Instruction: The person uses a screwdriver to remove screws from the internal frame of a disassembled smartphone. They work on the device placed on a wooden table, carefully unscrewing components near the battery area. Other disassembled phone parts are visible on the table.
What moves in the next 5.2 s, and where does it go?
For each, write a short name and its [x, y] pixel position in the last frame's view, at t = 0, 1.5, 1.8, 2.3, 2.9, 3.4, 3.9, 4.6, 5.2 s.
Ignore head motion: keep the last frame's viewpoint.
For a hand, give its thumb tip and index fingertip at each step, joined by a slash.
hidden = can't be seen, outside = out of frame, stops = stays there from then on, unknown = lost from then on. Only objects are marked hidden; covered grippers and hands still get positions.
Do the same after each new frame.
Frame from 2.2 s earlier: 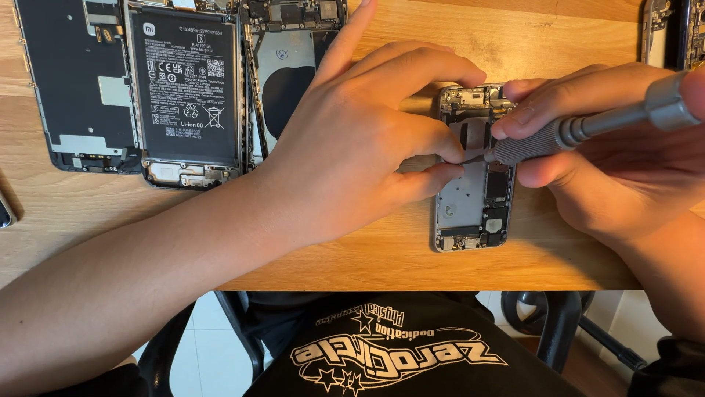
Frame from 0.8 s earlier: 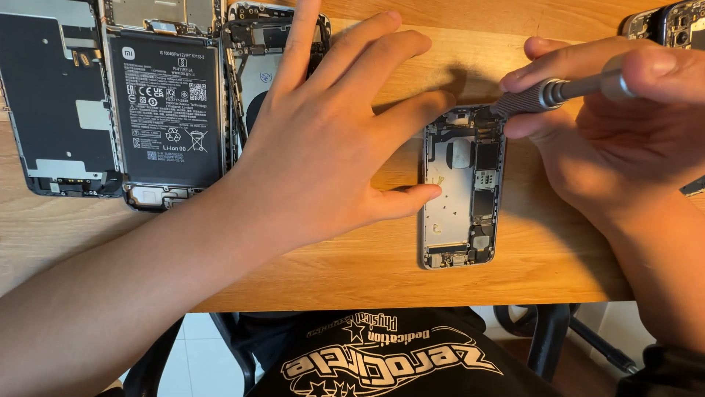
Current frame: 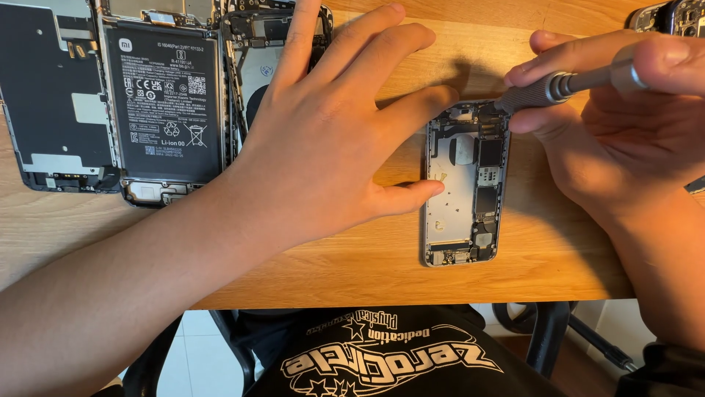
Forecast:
silver precision screwdriver: [567, 85] [569, 87] [545, 77] [526, 72] [588, 71] [634, 71] [565, 154] [509, 199] [504, 203]
small open silver phone frame: [466, 183] [466, 183] [466, 183] [466, 183] [466, 183] [465, 181] [447, 112] stops
left hand: [439, 185]/[438, 94] [438, 183]/[441, 90] [438, 188]/[436, 87] [439, 187]/[441, 94] [442, 187]/[439, 93] [434, 202]/[412, 193] [410, 147]/[395, 123] [401, 138]/[383, 117] [403, 132]/[380, 116]
right hand: [515, 103]/[647, 51] [514, 104]/[576, 56] [495, 103]/[547, 52] [479, 94]/[602, 18] [533, 90]/[554, 74] [566, 74]/[583, 72] [535, 180]/[664, 114] [556, 197]/[478, 188] [548, 209]/[473, 194]

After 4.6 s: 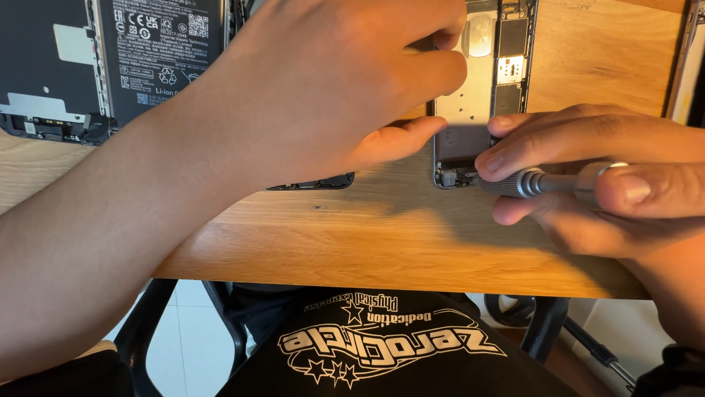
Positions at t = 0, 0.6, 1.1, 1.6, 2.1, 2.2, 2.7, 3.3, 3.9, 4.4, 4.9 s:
silver precision screwdriver: [543, 183] [537, 187] [537, 189] [537, 190] [533, 203] [537, 201] [543, 198] [536, 196] [536, 198] [526, 212] [530, 214]
left hand: [427, 109]/[410, 81] [430, 101]/[407, 79] [431, 114]/[408, 72] [428, 115]/[408, 77] [428, 112]/[410, 64] [428, 113]/[405, 70] [427, 115]/[400, 75] [427, 113]/[411, 64] [427, 115]/[409, 68] [423, 115]/[405, 78] [432, 111]/[401, 76]
right hand: [603, 182]/[505, 171] [593, 195]/[499, 176] [598, 199]/[500, 173] [597, 198]/[500, 175] [591, 225]/[494, 183] [590, 217]/[496, 181] [607, 216]/[503, 184] [596, 216]/[500, 180] [590, 215]/[499, 181] [589, 249]/[485, 191] [588, 241]/[508, 179]

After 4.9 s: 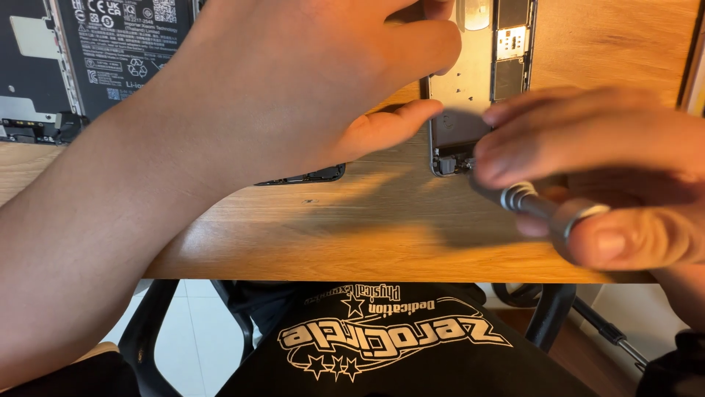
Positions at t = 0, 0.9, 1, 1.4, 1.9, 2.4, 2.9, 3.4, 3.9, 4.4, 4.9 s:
silver precision screwdriver: [531, 203] [629, 62] [613, 63] [595, 64] [628, 88] [616, 94] [617, 96] [629, 113] [545, 166] [541, 171] [525, 221]
small open silver phone frame: [479, 60] [495, 54] [496, 54] [495, 55] [495, 55] [495, 55] [495, 55] [495, 55] [483, 55] [479, 60] [478, 61]
left hand: [424, 92]/[388, 55] [430, 100]/[422, 67] [438, 97]/[426, 66] [449, 83]/[435, 84] [471, 124]/[456, 119] [477, 126]/[457, 122] [483, 127]/[467, 125] [451, 124]/[437, 125] [429, 129]/[415, 134] [425, 124]/[409, 138] [426, 124]/[407, 138]
right hand: [595, 231]/[507, 164] [570, 77]/[582, 65] [582, 88]/outside [578, 71]/outside [560, 113]/[562, 85] [556, 120]/[563, 83] [559, 120]/[572, 88] [565, 120]/[560, 107] [612, 163]/[500, 153] [604, 175]/[499, 163] [571, 292]/[503, 239]

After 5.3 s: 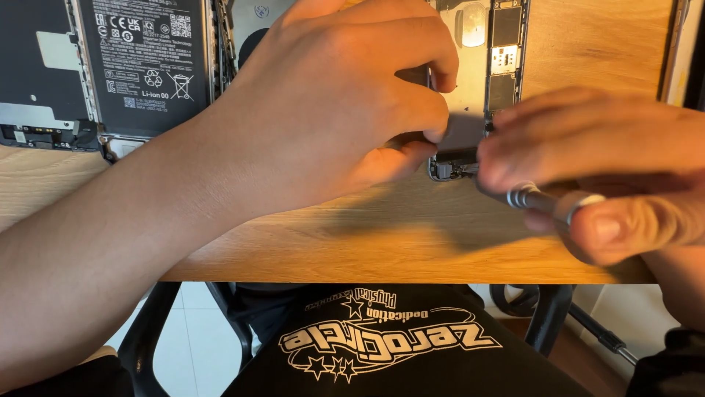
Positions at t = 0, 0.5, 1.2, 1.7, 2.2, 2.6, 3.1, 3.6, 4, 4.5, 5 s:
silver precision screwdriver: [531, 197] [518, 221] [593, 78] [609, 116] [603, 118] [605, 120] [638, 126] [595, 143] [565, 139] [563, 147] [563, 148]
small open silver phone frame: [475, 73] [475, 71] [482, 69] [482, 69] [482, 69] [482, 69] [479, 70] [469, 53] [467, 49] stops
left hand: [430, 134]/[413, 140] [434, 132]/[416, 141] [453, 131]/[441, 130] [469, 139]/[438, 130] [465, 130]/[437, 138] [472, 132]/[448, 140] [469, 173]/[454, 142] [443, 152]/[418, 140] [440, 143]/[413, 130] [439, 143]/[411, 131] [434, 140]/[413, 131]
right hand: [553, 223]/[515, 172] [555, 268]/[482, 201] [554, 100]/outside [570, 119]/[659, 54] [564, 125]/outside [565, 126]/outside [599, 141]/[599, 106] [558, 156]/outside [551, 167]/[635, 107] [554, 165]/[640, 127] [578, 174]/[618, 133]

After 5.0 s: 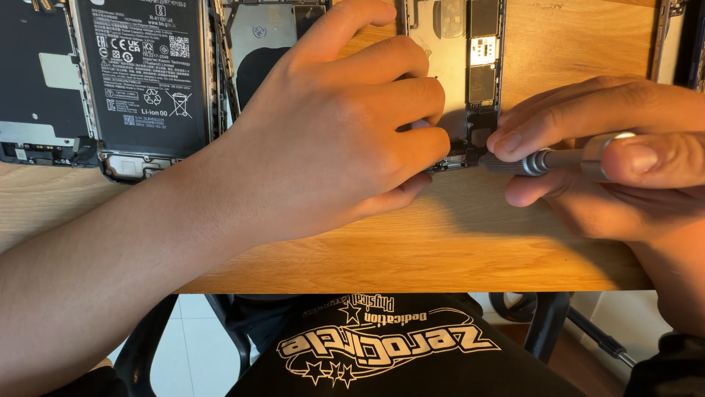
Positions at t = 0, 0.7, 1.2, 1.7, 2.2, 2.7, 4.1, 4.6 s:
silver precision screwdriver: [548, 161] [534, 167] [538, 175] [533, 192] [525, 186] [572, 95] [612, 74] [603, 88]
small open silver phone frame: [454, 65] [454, 65] [455, 65] [456, 64] [459, 71] [469, 88] stops
left hand: [425, 153]/[403, 145] [426, 147]/[401, 147] [418, 135]/[400, 152] [433, 148]/[405, 149] [424, 118]/[395, 166] [428, 131]/[433, 149] [459, 138]/[446, 152] [463, 144]/[453, 155]
right hand: [564, 185]/[597, 148] [590, 171]/[492, 150] [511, 227]/[610, 201] [584, 222]/[513, 189] [562, 211]/[484, 184] [542, 117]/[674, 38] [573, 116]/[562, 76] [551, 128]/[558, 90]

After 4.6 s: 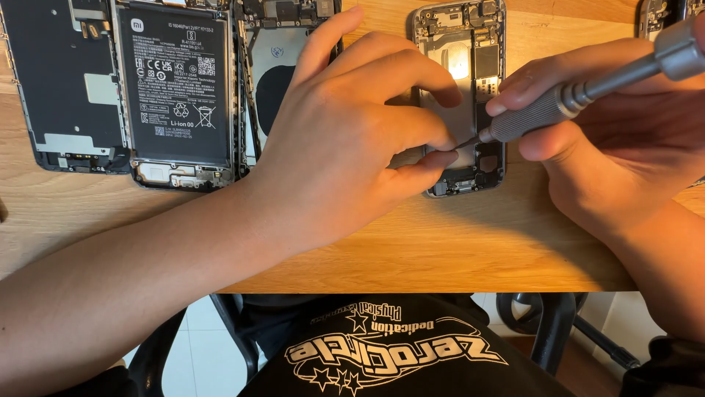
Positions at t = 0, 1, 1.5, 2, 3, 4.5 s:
silver precision screwdriver: [575, 97] [599, 89] [623, 91] [557, 136] [531, 155] [518, 188]
small open silver phone frame: [458, 98] [458, 97] [461, 96] [450, 89] stops
left hand: [455, 149]/[446, 158] [453, 135]/[438, 148] [428, 109]/[422, 77] [428, 105]/[424, 76] [444, 135]/[408, 165] [440, 200]/[432, 172]
right hand: [531, 132]/[538, 99] [561, 128]/[545, 97] [580, 126]/[572, 86] [531, 167]/[646, 105] [506, 206]/[579, 153] [567, 208]/[490, 183]

